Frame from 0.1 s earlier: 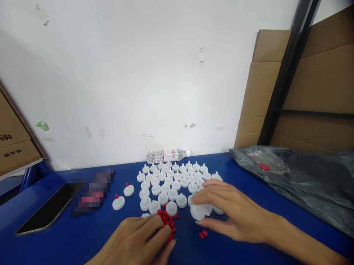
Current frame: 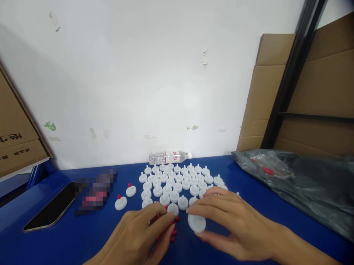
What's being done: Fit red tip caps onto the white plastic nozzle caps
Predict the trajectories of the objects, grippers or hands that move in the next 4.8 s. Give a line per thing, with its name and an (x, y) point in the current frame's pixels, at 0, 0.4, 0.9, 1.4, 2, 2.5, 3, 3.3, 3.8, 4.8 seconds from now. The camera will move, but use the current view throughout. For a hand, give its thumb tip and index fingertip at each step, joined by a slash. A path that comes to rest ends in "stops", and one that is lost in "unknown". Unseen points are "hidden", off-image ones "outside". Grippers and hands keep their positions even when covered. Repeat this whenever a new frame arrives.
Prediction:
white plastic nozzle cap: (196, 222) (194, 212) (197, 208) (201, 209) (201, 213) (204, 223) (148, 190) (141, 205) (135, 213) (135, 213)
white plastic nozzle cap: (148, 222) (148, 222) (148, 222) (148, 222) (148, 222) (148, 222) (148, 222) (148, 222) (148, 222) (194, 208)
small red tip cap: hidden hidden hidden (188, 210) (185, 210) (188, 221) (150, 201) (135, 193) (133, 197) (128, 206)
left hand: (169, 223)/(179, 223) (177, 190)/(186, 191) (182, 207)/(192, 207) (182, 212)/(190, 207) (179, 213)/(189, 204) (179, 220)/(188, 228) (147, 185)/(143, 198) (135, 191)/(127, 201) unknown
right hand: (202, 231)/(189, 213) (188, 220)/(189, 207) (198, 216)/(189, 198) (199, 221)/(189, 195) (198, 225)/(188, 200) (201, 239)/(191, 212) (201, 220)/(191, 207) (204, 212)/(203, 216) (205, 213)/(206, 217) (198, 216)/(193, 200)

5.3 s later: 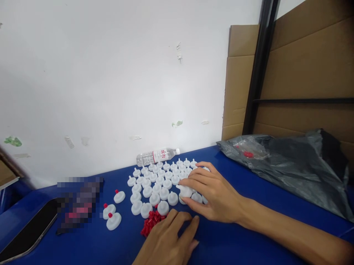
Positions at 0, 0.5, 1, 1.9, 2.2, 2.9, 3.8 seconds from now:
white plastic nozzle cap: (185, 191) (184, 195) (184, 189) (182, 197) (183, 199) (185, 202) (184, 207)
small red tip cap: hidden hidden hidden (167, 200) (168, 201) (172, 206) (172, 212)
left hand: (196, 235)/(199, 221) (193, 231)/(195, 236) (175, 215)/(184, 213) (166, 204)/(171, 200) (166, 205)/(174, 201) (170, 203)/(178, 203) (172, 210)/(179, 211)
right hand: (184, 197)/(180, 186) (183, 203)/(178, 191) (185, 196)/(179, 183) (182, 207)/(175, 191) (182, 209)/(175, 193) (185, 215)/(174, 197) (184, 218)/(171, 203)

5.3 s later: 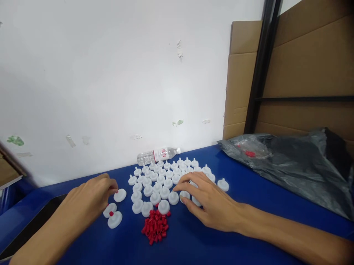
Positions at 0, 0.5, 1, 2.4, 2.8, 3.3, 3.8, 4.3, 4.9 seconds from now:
white plastic nozzle cap: (147, 210) (147, 210) (147, 210) (147, 210) (147, 209) (155, 198) (179, 215) (183, 219) (185, 218)
right hand: (185, 199)/(175, 193) (185, 200)/(174, 195) (186, 200)/(174, 197) (186, 204)/(174, 202) (187, 205)/(175, 205) (186, 202)/(174, 201) (176, 231)/(173, 212) (182, 237)/(187, 224) (186, 231)/(190, 224)

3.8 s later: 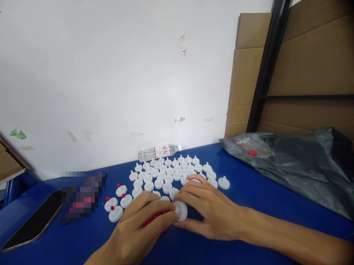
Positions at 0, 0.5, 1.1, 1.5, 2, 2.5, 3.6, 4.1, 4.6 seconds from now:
white plastic nozzle cap: (180, 211) (184, 216) (186, 214) (178, 211) (146, 205) (123, 201) hidden (125, 199) (125, 199)
white plastic nozzle cap: (138, 202) (138, 202) (138, 202) (138, 202) (138, 202) (138, 202) (137, 203) (181, 208) (183, 200)
small red tip cap: hidden hidden (174, 214) hidden hidden hidden hidden (122, 194) (122, 194)
left hand: (164, 217)/(179, 218) (177, 214)/(178, 211) (164, 212)/(176, 223) (160, 213)/(165, 224) (127, 181)/(118, 197) (120, 209)/(122, 213) (135, 193)/(134, 202) (169, 209)/(177, 211) (164, 209)/(170, 214)
right hand: (177, 226)/(174, 208) (183, 232)/(187, 220) (187, 227)/(190, 220) (178, 229)/(179, 213) (191, 193)/(180, 195) (190, 195)/(179, 196) (189, 197)/(179, 201) (179, 224)/(175, 205) (181, 210)/(175, 196)

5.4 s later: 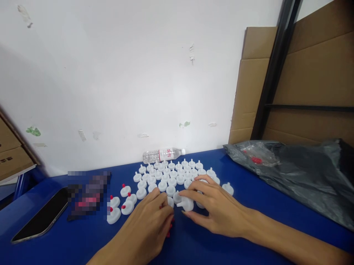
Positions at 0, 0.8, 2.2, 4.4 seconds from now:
white plastic nozzle cap: (186, 204) (187, 204) (189, 213) hidden
left hand: (167, 212)/(170, 227) (170, 215)/(176, 220) (171, 211)/(178, 223) unknown
right hand: (186, 212)/(178, 197) (187, 213)/(179, 199) (188, 228)/(180, 207) (190, 207)/(182, 207)

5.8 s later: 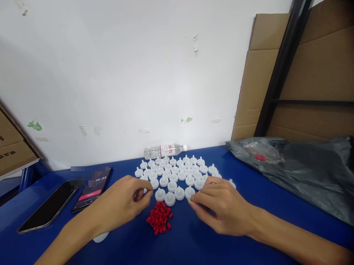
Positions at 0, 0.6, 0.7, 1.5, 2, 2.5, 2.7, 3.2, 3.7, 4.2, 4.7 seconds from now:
white plastic nozzle cap: (160, 195) (160, 195) (160, 194) (191, 209) (193, 219) (187, 221) (186, 225) (163, 212) (146, 203) hidden hidden
small red tip cap: hidden (160, 187) (160, 186) (182, 203) hidden hidden hidden hidden (142, 195) hidden hidden
right hand: (193, 201)/(199, 211) (193, 202)/(197, 210) (193, 202)/(198, 211) (186, 220)/(184, 206) (186, 230)/(194, 218) (180, 233)/(187, 219) (178, 235)/(188, 225) (183, 220)/(177, 195) (188, 206)/(180, 197) (188, 202)/(186, 203) (189, 201)/(187, 204)

